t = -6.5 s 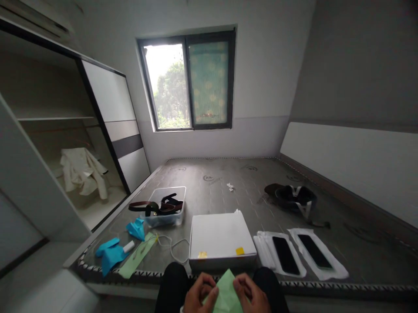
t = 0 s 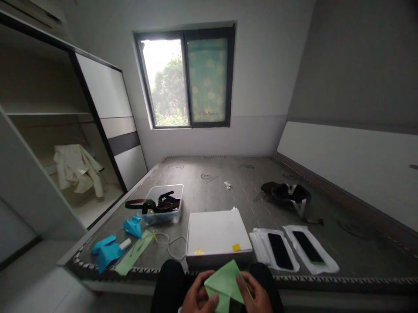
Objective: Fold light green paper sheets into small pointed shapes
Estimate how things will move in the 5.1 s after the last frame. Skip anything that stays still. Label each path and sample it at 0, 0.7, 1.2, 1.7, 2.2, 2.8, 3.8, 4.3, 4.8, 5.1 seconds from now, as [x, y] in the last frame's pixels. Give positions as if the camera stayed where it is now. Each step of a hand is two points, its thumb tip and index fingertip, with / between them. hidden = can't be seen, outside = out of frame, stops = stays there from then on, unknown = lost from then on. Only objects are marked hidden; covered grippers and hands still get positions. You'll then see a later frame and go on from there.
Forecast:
light green folded paper: [225, 284] [220, 284] [220, 286] [216, 287] [215, 285] [217, 287] [219, 285] [219, 297] [224, 296] [222, 294]
left hand: [216, 293]/[213, 274] [216, 280]/[211, 296] [223, 287]/[219, 295] [215, 282]/[213, 286] [218, 296]/[217, 274] [218, 290]/[221, 284] [216, 290]/[219, 277] [214, 290]/[217, 274] [216, 306]/[221, 274] [215, 283]/[217, 280]
right hand: [237, 277]/[232, 278] [230, 282]/[226, 281] [226, 281]/[229, 274] [223, 293]/[220, 268] [220, 306]/[217, 269] [223, 297]/[218, 267] [222, 291]/[219, 265] [230, 295]/[220, 276] [229, 286]/[225, 277] [227, 284]/[225, 278]

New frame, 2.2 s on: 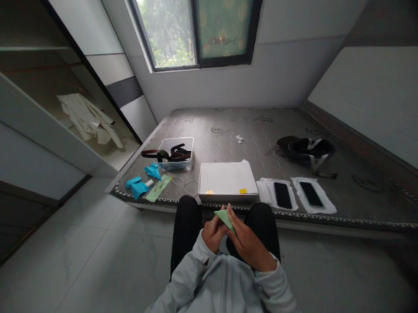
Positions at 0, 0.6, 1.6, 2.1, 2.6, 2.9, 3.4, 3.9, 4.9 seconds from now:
light green folded paper: [224, 217] [226, 218] [228, 217] [227, 224] [232, 224] [230, 223] [230, 224] stops
left hand: [227, 224]/[226, 209] [227, 220]/[229, 216] [225, 219]/[227, 212] [223, 220]/[226, 210] [225, 229]/[230, 210] [224, 216]/[225, 213] [224, 214]/[225, 214] [228, 216]/[227, 215] [225, 219]/[226, 217]
right hand: [228, 229]/[226, 207] [231, 225]/[228, 205] [230, 221]/[228, 204] [237, 224]/[229, 211] [236, 219]/[233, 212] [235, 217]/[233, 213] [238, 216]/[234, 213] [235, 218]/[233, 216] [234, 224]/[231, 224]

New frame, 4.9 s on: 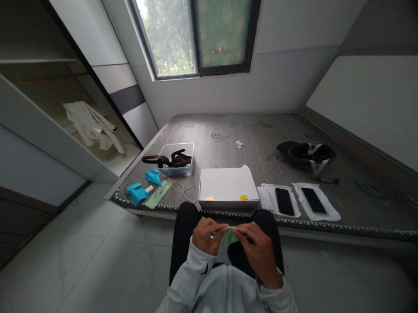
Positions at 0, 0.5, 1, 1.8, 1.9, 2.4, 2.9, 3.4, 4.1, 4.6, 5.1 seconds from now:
left hand: [226, 227]/[226, 225] [223, 226]/[222, 221] [223, 224]/[223, 221] [227, 231]/[228, 226] [230, 239]/[231, 230] [230, 248]/[230, 226] [227, 225]/[224, 218] [225, 222]/[223, 219] [222, 234]/[228, 232] [227, 225]/[221, 226] [230, 227]/[229, 224]
right hand: [234, 233]/[232, 232] [244, 226]/[242, 228] [245, 225]/[243, 224] [241, 222]/[241, 221] [242, 223]/[239, 222] [238, 240]/[233, 219] [240, 224]/[235, 223] [236, 230]/[232, 219] [243, 226]/[239, 218] [237, 226]/[233, 221] [238, 223]/[239, 216]

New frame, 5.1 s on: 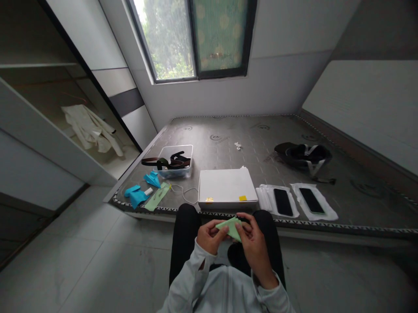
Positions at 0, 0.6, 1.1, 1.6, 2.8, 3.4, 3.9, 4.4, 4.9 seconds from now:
left hand: [230, 226]/[228, 224] [229, 226]/[229, 220] [225, 227]/[228, 219] [223, 229]/[228, 219] [227, 225]/[226, 223] [209, 215]/[208, 217] [217, 222]/[217, 223] [217, 224]/[217, 226] [220, 225]/[220, 227]
right hand: [237, 222]/[238, 216] [230, 234]/[229, 214] [229, 231]/[227, 211] [233, 233]/[234, 211] [235, 227]/[232, 224] [251, 219]/[250, 219] [237, 228]/[235, 214] [235, 225]/[234, 223] [233, 226]/[230, 226]

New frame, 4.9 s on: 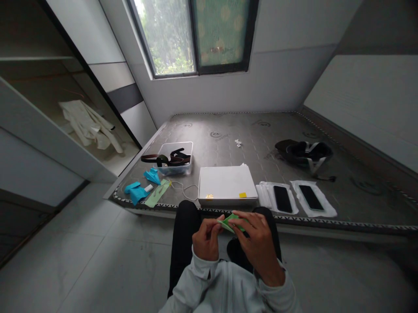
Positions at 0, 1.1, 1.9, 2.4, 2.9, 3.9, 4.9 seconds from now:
light green folded paper: [231, 223] [230, 224] [229, 225] [233, 230] [228, 223] [234, 222] [239, 222]
left hand: [220, 223]/[220, 224] [212, 216]/[210, 219] [211, 221]/[211, 223] [219, 226]/[219, 227] [209, 217]/[207, 219] [226, 228]/[222, 218] [224, 228]/[229, 225]
right hand: [233, 223]/[230, 223] [238, 224]/[238, 212] [236, 224]/[233, 221] [232, 228]/[230, 228] [237, 231]/[235, 219] [242, 224]/[241, 216] [238, 231]/[235, 224]

